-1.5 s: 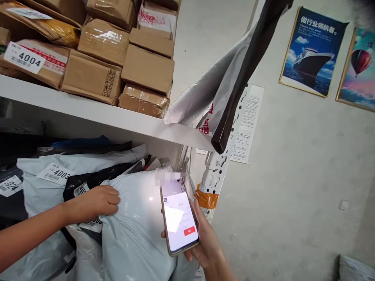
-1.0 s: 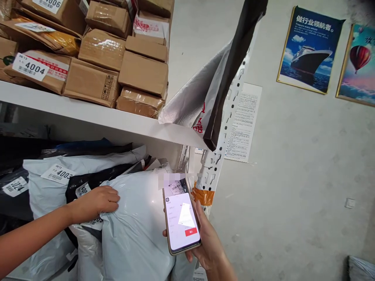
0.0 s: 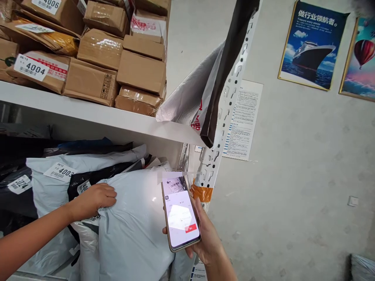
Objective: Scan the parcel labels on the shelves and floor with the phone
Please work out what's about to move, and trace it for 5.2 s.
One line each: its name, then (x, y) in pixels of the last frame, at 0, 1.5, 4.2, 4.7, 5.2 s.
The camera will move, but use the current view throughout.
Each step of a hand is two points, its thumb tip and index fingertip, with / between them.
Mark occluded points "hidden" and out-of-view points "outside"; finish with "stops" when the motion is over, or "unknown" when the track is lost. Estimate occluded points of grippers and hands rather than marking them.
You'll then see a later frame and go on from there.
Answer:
smartphone: (180, 212) (167, 250) hidden hidden (147, 276)
large pale grey mailer bag: (135, 222) (127, 231) hidden hidden (138, 209)
right hand: (194, 195)/(171, 199) (172, 248)/(171, 224) unknown

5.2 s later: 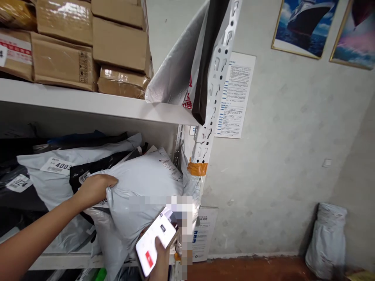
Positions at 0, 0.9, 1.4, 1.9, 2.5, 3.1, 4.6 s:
smartphone: (158, 239) outside outside outside outside outside outside
large pale grey mailer bag: (142, 191) (163, 179) (161, 183) (159, 187) stops
left hand: (107, 187)/(108, 193) (181, 200)/(181, 188) (142, 213)/(156, 209) outside outside outside outside

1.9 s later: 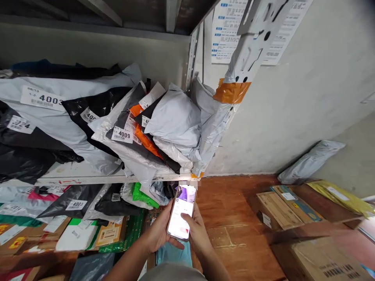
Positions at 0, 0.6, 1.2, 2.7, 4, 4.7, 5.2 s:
smartphone: (182, 211) (183, 218) (183, 221) (190, 236) hidden (136, 198) (147, 192)
left hand: (174, 201)/(185, 202) (176, 211)/(178, 204) (175, 218)/(177, 206) (143, 194)/(140, 192) (131, 192)/(128, 192) (129, 190)/(125, 192) (122, 196)/(117, 197)
right hand: (182, 212)/(186, 199) (187, 218)/(187, 205) (188, 230)/(187, 208) (196, 235)/(191, 219) unknown

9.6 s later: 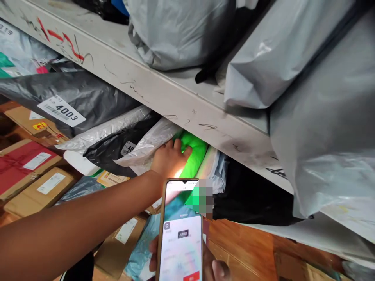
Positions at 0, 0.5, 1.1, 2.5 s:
smartphone: (182, 234) (200, 177) (211, 190) (200, 191)
bright green mailer bag: (193, 155) (181, 159) (198, 153) hidden
left hand: (180, 154)/(186, 150) (176, 144)/(183, 145) (195, 165)/(194, 153) unknown
right hand: (215, 272)/(168, 234) (203, 189)/(200, 163) (220, 219)/(203, 185) (219, 206)/(198, 181)

